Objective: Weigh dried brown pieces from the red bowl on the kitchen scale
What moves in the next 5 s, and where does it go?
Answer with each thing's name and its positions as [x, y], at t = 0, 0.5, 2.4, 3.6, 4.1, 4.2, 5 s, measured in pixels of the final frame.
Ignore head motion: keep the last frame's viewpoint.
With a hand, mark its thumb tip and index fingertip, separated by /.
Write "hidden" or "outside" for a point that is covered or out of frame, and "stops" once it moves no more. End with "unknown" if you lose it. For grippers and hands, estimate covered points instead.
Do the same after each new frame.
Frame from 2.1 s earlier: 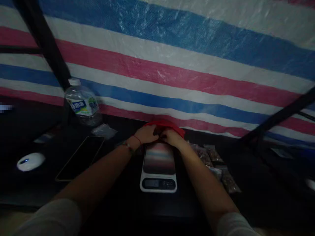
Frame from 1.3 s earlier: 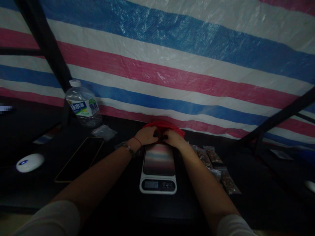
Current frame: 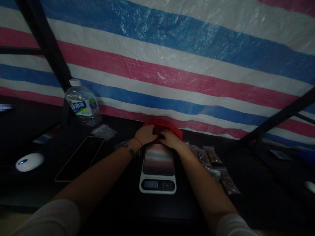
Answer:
small clear cup: [156, 131] [156, 132] [159, 131] [163, 156] stops
small clear zip bag: hidden hidden hidden [135, 147] [133, 132] [135, 127] [143, 138]
left hand: [157, 135]/[155, 132] [156, 136]/[154, 133] [161, 135]/[162, 128] [136, 159]/[141, 141] [140, 138]/[139, 129] [141, 131]/[139, 123] [149, 140]/[148, 136]

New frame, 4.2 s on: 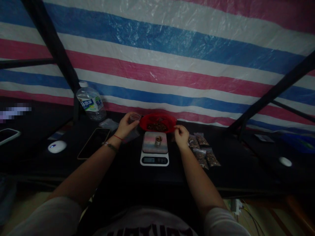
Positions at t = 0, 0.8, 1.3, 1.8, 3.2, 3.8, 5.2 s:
small clear zip bag: [134, 118] [141, 127] stops
left hand: [139, 121]/[137, 115] [146, 128]/[145, 125] stops
right hand: [177, 129]/[173, 128] [151, 128]/[148, 127] [156, 129]/[152, 129] [155, 128]/[152, 129] [161, 127]/[158, 127] [159, 129]/[157, 129] [158, 139]/[155, 136]

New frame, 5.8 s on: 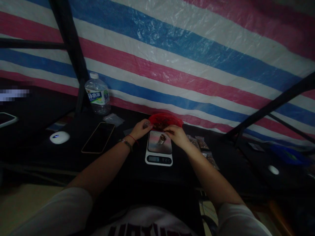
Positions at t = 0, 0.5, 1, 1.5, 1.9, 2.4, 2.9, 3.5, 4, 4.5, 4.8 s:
small clear cup: [162, 139] [162, 139] [163, 139] [163, 139] [164, 139] [169, 128] [169, 125] [169, 126] [163, 135] [161, 137] [161, 137]
right hand: [166, 133]/[163, 132] [166, 128]/[163, 126] [162, 143]/[160, 136] [163, 140]/[161, 133] [163, 144]/[163, 132] [169, 129]/[171, 125] [168, 126]/[166, 120] [167, 127]/[168, 121] [162, 138]/[163, 127] [171, 131]/[170, 126] [177, 130]/[173, 127]

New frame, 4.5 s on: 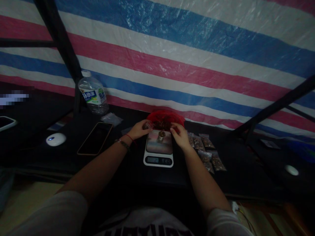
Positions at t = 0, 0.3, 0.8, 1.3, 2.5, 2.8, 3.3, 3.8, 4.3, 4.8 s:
small clear cup: [161, 136] [161, 136] [161, 136] [161, 136] [160, 124] [157, 123] [160, 125] [161, 133] [159, 137] [159, 137]
left hand: [152, 130]/[151, 123] [152, 129]/[151, 125] [150, 124]/[148, 123] [150, 123]/[148, 122] [154, 132]/[153, 126] [154, 131]/[153, 125] [154, 130]/[153, 126] [152, 126]/[149, 121] [148, 125]/[149, 118] [148, 122]/[149, 120]
right hand: [171, 129]/[170, 123] [178, 128]/[174, 125] [172, 132]/[168, 128] [173, 128]/[169, 126] [157, 127]/[156, 118] [155, 127]/[151, 115] [160, 129]/[157, 116] [158, 131]/[156, 121] [153, 120]/[150, 122] [153, 122]/[152, 124]

